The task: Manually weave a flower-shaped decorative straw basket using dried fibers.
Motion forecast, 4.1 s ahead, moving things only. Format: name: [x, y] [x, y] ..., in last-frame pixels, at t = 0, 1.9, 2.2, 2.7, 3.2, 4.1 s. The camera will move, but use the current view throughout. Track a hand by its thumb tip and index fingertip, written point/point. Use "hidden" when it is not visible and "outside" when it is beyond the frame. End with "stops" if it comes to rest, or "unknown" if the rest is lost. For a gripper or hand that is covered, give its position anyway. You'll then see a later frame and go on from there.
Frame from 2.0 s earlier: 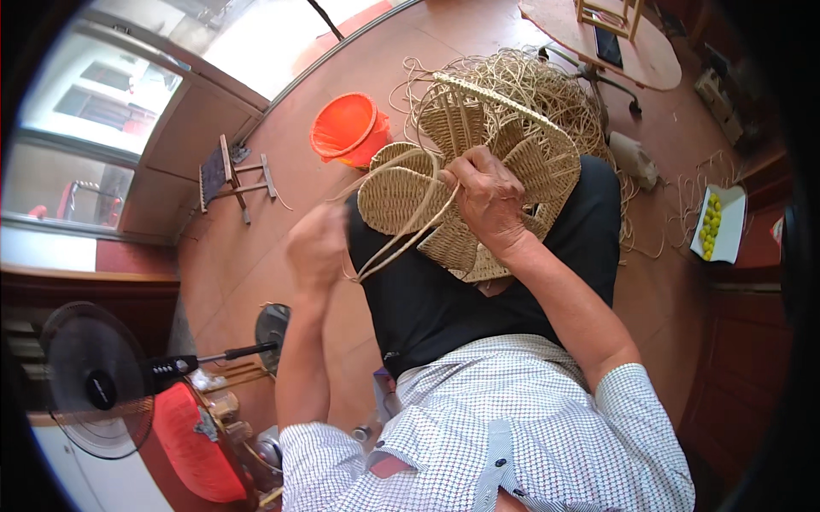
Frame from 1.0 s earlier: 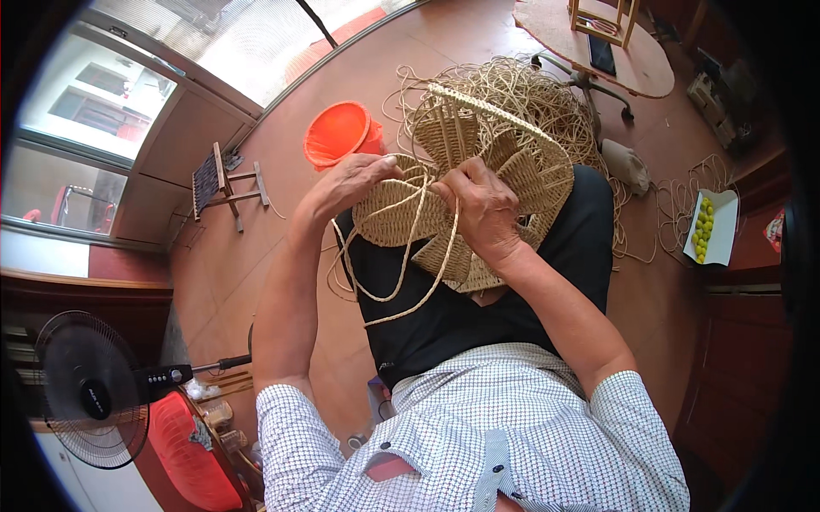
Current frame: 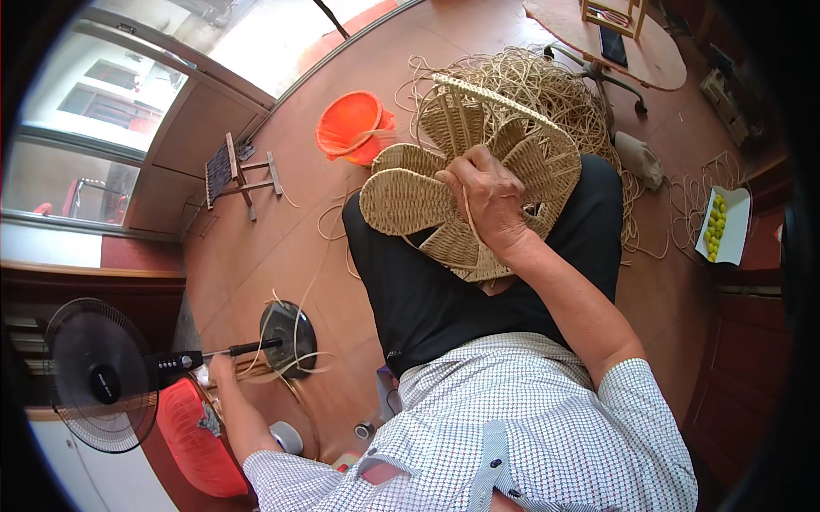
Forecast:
long straw weaving cord: [314, 288] [426, 214] [425, 214] [448, 160] [456, 159] [455, 160]
left hand: [222, 348]/[220, 352] [455, 172]/[454, 170] [448, 177]/[455, 163] [440, 191]/[441, 169] [453, 186]/[458, 167] [485, 170]/[485, 162]
right hand: [444, 177]/[455, 175] [465, 145]/[450, 108] [469, 155]/[442, 107] [505, 169]/[512, 155] [515, 161]/[524, 155] [525, 160]/[531, 118]

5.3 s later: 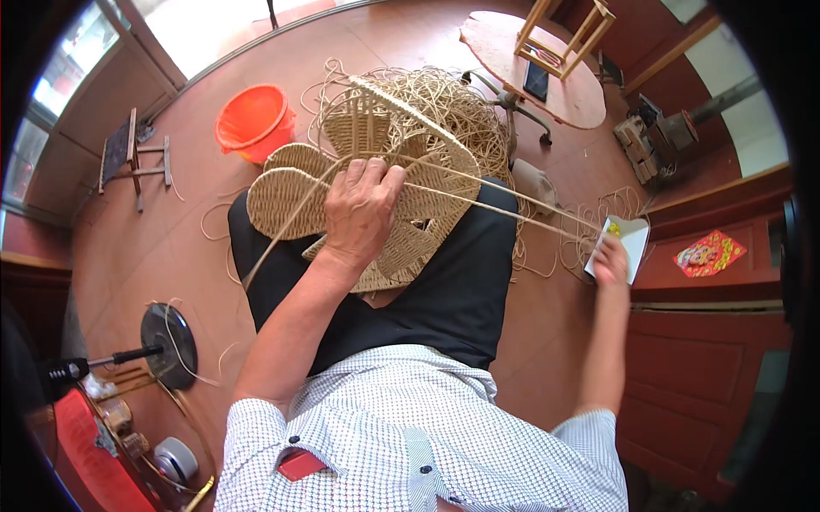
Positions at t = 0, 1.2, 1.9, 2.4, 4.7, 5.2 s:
long straw weaving cord: [493, 205] [538, 244] [437, 221] [483, 193] [494, 199] [471, 210]
left hand: [383, 186]/[381, 183] [389, 188]/[385, 187] [382, 183]/[386, 170] [377, 164]/[372, 163] [378, 168]/[367, 169] [379, 159]/[369, 158]
right hand: [596, 230]/[601, 226] [680, 372]/[676, 370] [442, 210]/[442, 210] [539, 226]/[537, 214] [576, 235]/[572, 227] [554, 257]/[551, 243]

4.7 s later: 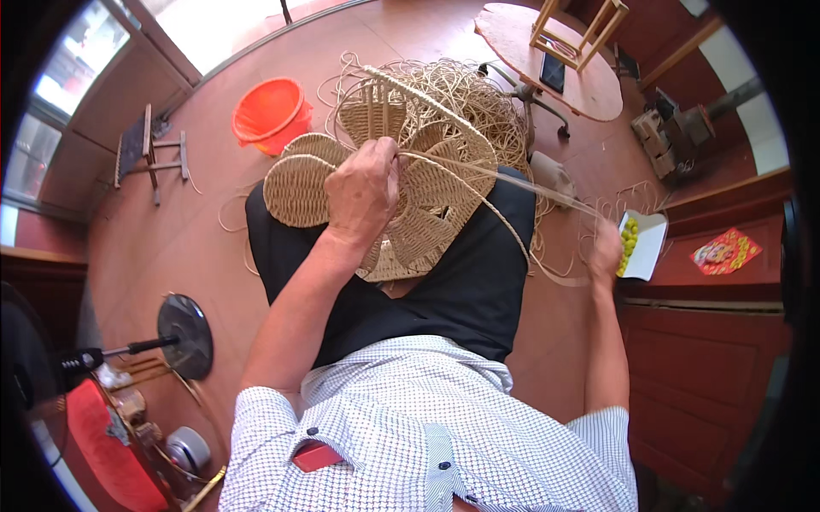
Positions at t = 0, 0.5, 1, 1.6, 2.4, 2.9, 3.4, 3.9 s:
long straw weaving cord: [519, 189] [495, 198] [475, 181] [467, 149] [388, 145] [408, 142] [339, 165] [251, 216]
left hand: [401, 155]/[391, 156] [402, 146]/[393, 145] [392, 139]/[388, 138] [397, 141]/[400, 114] [288, 112]/[290, 115] [349, 139]/[342, 107] [262, 196]/[275, 181] [100, 300]/[108, 298]
right hand: [601, 230]/[597, 221] [578, 251]/[575, 236] [407, 179]/[402, 149] [397, 178]/[400, 162] [378, 193]/[371, 157] [367, 189]/[365, 158] [360, 187]/[352, 167] [350, 183]/[349, 171]

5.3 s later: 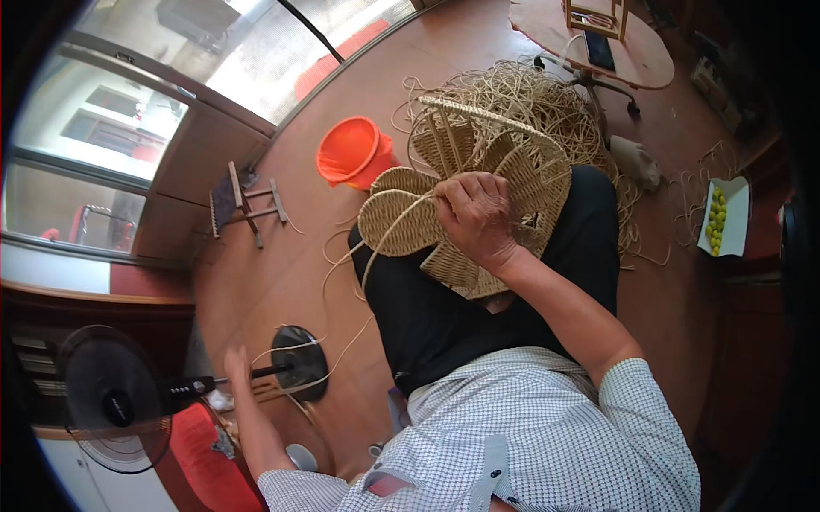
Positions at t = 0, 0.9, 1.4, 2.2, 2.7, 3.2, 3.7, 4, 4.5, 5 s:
long straw weaving cord: [359, 275] [390, 271] [367, 256] [389, 201] [390, 147] [393, 202] [368, 288] [379, 303] [422, 247] [397, 150]
left hand: [239, 346]/[236, 349] [369, 234]/[367, 224] [305, 281]/[305, 282] [422, 215]/[409, 185] [431, 167]/[408, 138] [434, 209]/[430, 187] [280, 395]/[272, 385] [308, 335]/[306, 334] [421, 182]/[436, 175] [308, 198]/[315, 202]
right hand: [440, 200]/[442, 196] [447, 191]/[452, 187] [445, 186]/[450, 181] [442, 197]/[441, 187] [449, 199]/[445, 189] [439, 205]/[440, 188] [442, 190]/[451, 189] [439, 192]/[447, 192] [445, 190]/[454, 186] [449, 190]/[461, 189]

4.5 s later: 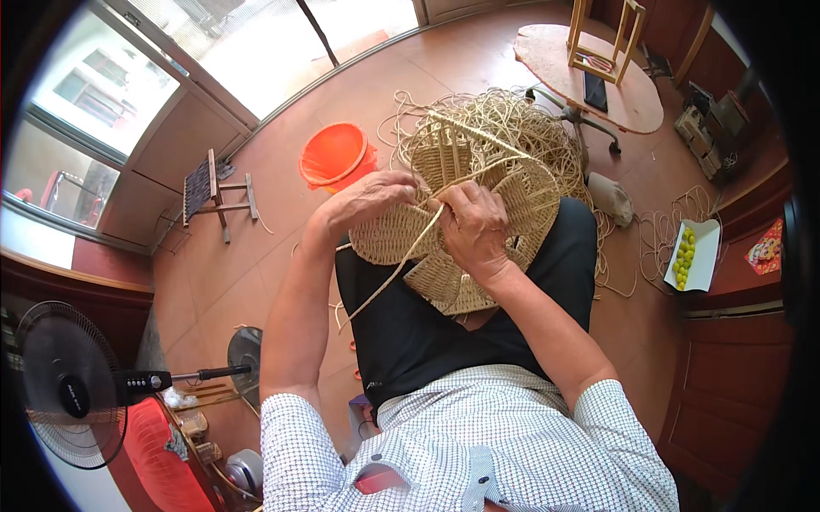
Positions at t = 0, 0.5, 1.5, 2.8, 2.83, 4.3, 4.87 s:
long straw weaving cord: [404, 259] [388, 158] [410, 274] [476, 177] [484, 176] [627, 238] [532, 218]
left hand: [411, 193]/[424, 188] [286, 196]/[293, 201] [455, 268]/[459, 242] [470, 197]/[465, 191] [472, 196]/[465, 191] [500, 206]/[493, 202] [480, 210]/[482, 202]
right hand: [434, 203]/[443, 201] [438, 204]/[450, 205] [447, 180]/[455, 177] [532, 171]/[536, 165] [539, 166]/[544, 158] [776, 326]/[774, 316] [569, 219]/[568, 208]

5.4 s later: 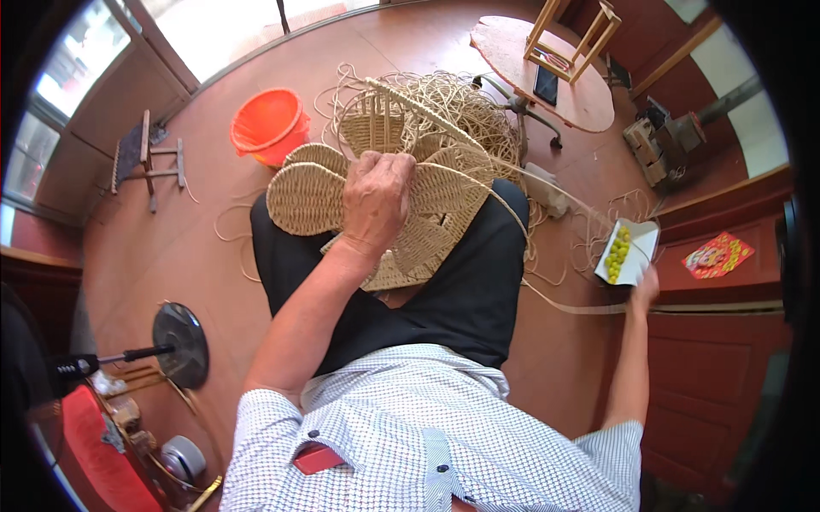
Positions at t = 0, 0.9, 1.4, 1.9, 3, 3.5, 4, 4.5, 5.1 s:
long straw weaving cord: [557, 198] [443, 171] [422, 140] [551, 226] [480, 194] [484, 176] [467, 161] [439, 141] [390, 154]
left hand: [408, 171]/[407, 164] [393, 174]/[390, 162] [398, 175]/[391, 160] [413, 168]/[402, 168] [394, 159]/[386, 158] [388, 152]/[378, 152] [381, 145]/[375, 142] [383, 146]/[380, 134] [298, 172]/[302, 150]
right hand: [646, 269]/[640, 263] [459, 199]/[458, 173] [411, 159]/[421, 135] [658, 304]/[652, 298] [558, 218]/[547, 213] [549, 249]/[555, 228] [389, 185]/[388, 156] [383, 183]/[387, 177] [372, 191]/[365, 164]

